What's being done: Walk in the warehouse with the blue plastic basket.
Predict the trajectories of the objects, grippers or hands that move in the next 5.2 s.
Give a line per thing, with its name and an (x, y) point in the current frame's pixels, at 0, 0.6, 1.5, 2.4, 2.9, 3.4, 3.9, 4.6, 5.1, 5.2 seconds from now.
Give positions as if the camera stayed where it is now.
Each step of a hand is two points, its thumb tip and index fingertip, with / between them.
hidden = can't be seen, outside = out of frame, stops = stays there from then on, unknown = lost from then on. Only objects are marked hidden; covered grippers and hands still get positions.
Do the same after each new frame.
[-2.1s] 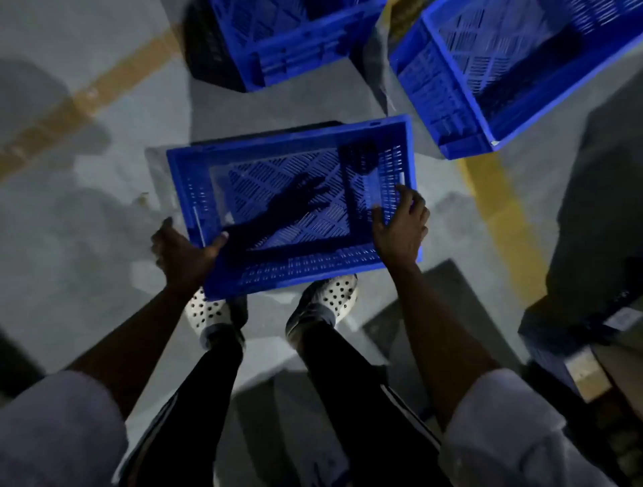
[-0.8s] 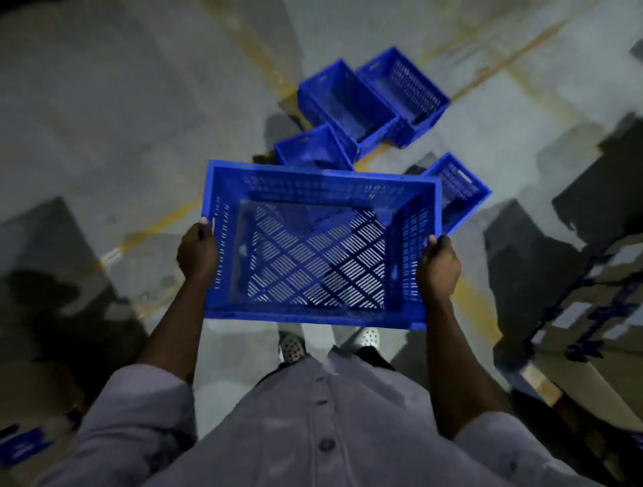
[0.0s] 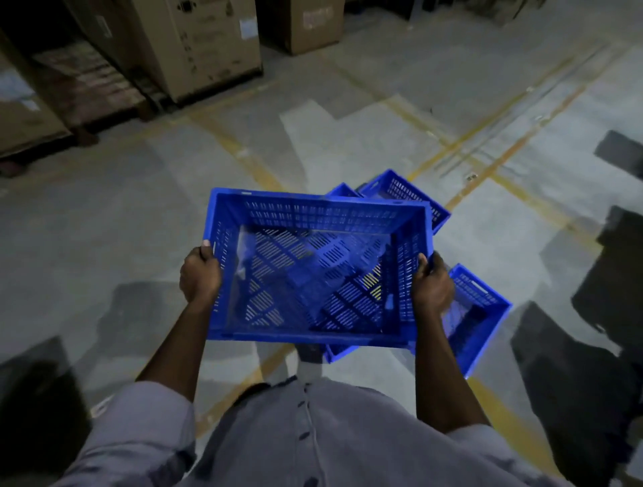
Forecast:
blue plastic basket with lattice bottom: (320, 269) (279, 151) (332, 71) (433, 44) (503, 33) (564, 28) (620, 32) outside outside outside
left hand: (203, 238)/(211, 255) (197, 112)/(202, 133) (295, 32)/(291, 49) (417, 11)/(410, 24) (484, 3)/(475, 17) (546, 1)/(536, 12) (591, 9)/(580, 20) outside/(639, 7) outside outside
right hand: (428, 252)/(430, 261) (359, 142)/(366, 150) (389, 68)/(396, 81) (476, 47)/(479, 56) (553, 29)/(553, 40) (617, 25)/(616, 36) outside outside outside outside

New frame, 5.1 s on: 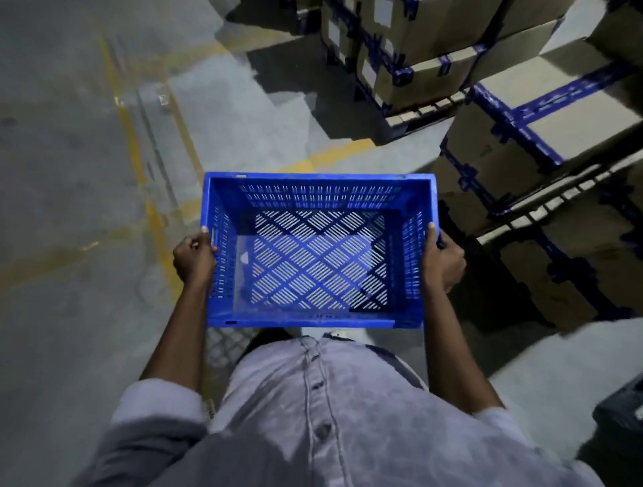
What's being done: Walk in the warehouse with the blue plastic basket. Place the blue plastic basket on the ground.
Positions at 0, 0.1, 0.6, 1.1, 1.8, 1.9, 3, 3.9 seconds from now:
blue plastic basket with lattice bottom: (318, 251) (318, 229) (313, 134) (337, 120) (310, 151) (308, 166) (303, 213) (318, 216)
left hand: (202, 225)/(209, 245) (204, 199)/(212, 219) (233, 75)/(237, 98) (292, 44)/(287, 63) (281, 86)/(282, 94) (281, 101)/(283, 108) (284, 168)/(291, 166) (272, 116)/(272, 124)
right hand: (435, 221)/(436, 224) (430, 189)/(431, 195) (398, 103)/(401, 118) (404, 119)/(408, 130) (351, 169)/(357, 176) (347, 184)/(353, 193) (329, 238)/(337, 242) (287, 154)/(298, 172)

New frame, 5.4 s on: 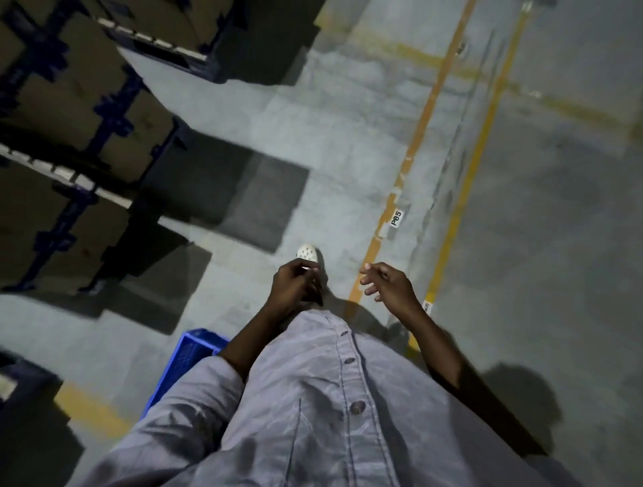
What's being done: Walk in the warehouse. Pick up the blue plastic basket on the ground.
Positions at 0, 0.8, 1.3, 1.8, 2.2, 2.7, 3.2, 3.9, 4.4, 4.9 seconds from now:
left hand: (314, 273)/(317, 271) (388, 56)/(390, 55) outside outside outside outside outside outside outside outside
right hand: (367, 262)/(361, 271) (443, 51)/(437, 63) outside outside outside outside outside outside outside outside

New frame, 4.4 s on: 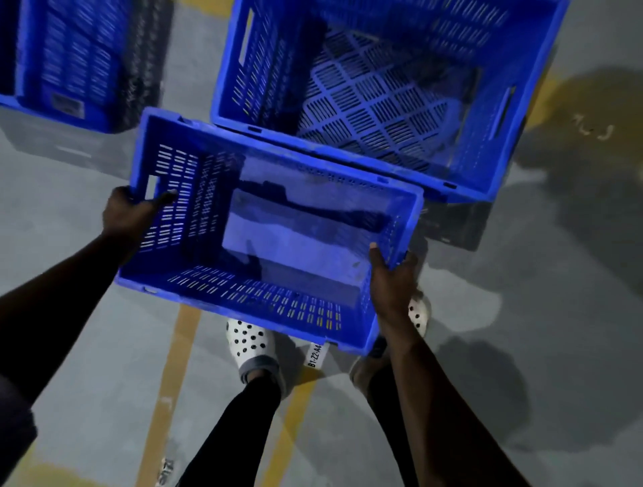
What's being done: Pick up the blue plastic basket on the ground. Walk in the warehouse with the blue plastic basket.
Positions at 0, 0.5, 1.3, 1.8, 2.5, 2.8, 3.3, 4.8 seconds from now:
blue plastic basket with solid bottom: (273, 233) (148, 365) hidden hidden hidden hidden hidden outside
left hand: (179, 189)/(151, 199) outside unknown
right hand: (375, 237)/(393, 245) (499, 332)/(520, 330) unknown

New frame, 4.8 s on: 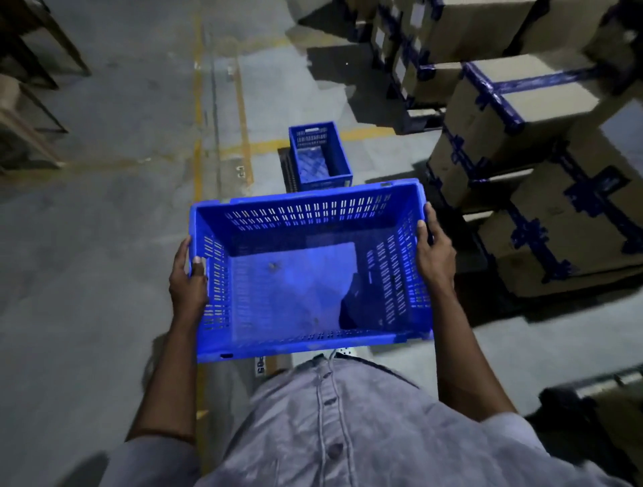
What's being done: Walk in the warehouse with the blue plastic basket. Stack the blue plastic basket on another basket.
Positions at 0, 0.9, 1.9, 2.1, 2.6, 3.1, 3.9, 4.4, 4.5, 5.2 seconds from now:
blue plastic basket with solid bottom: (311, 272) (289, 107) (310, 56) (311, 48) (312, 90) (311, 136) (314, 138) (314, 139) (314, 139) (319, 135)
left hand: (198, 252)/(187, 237) (214, 96)/(208, 87) (285, 25)/(288, 21) (297, 15)/(304, 12) (305, 62)/(309, 61) (295, 111)/(295, 114) (298, 113)/(296, 117) (299, 111)/(295, 117) (299, 111)/(295, 117) (317, 106)/(312, 112)
right hand: (423, 217)/(430, 201) (362, 71)/(371, 67) (366, 60)/(379, 61) (357, 57)/(371, 61) (349, 104)/(363, 109) (343, 154)/(353, 158) (344, 154)/(355, 157) (343, 159)/(353, 160) (344, 159)/(354, 159) (336, 160)/(347, 161)

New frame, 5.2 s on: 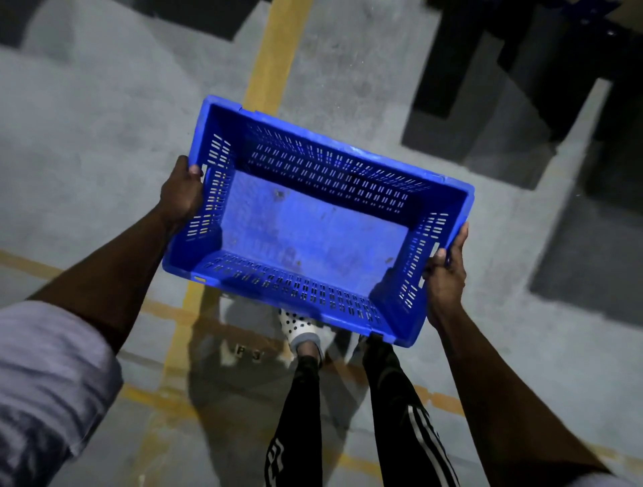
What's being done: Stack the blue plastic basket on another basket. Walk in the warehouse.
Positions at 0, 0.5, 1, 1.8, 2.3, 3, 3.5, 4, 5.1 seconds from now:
blue plastic basket with solid bottom: (316, 223) (314, 224) (320, 238) (322, 237) (317, 244) (315, 264) (316, 262) (320, 247) (328, 261)
left hand: (195, 159)/(195, 174) (193, 167)/(192, 179) (199, 177)/(199, 187) (211, 215)/(179, 212) (222, 276)/(207, 250) (225, 277)/(208, 249) (221, 267)/(193, 215) (234, 253)/(203, 204) (294, 321)/(276, 257)
right hand: (442, 243)/(465, 221) (440, 241)/(464, 221) (442, 261)/(466, 240) (435, 261)/(461, 246) (381, 342)/(390, 327) (390, 341)/(398, 321) (372, 334)/(416, 321) (394, 301)/(442, 291) (458, 348)/(487, 318)

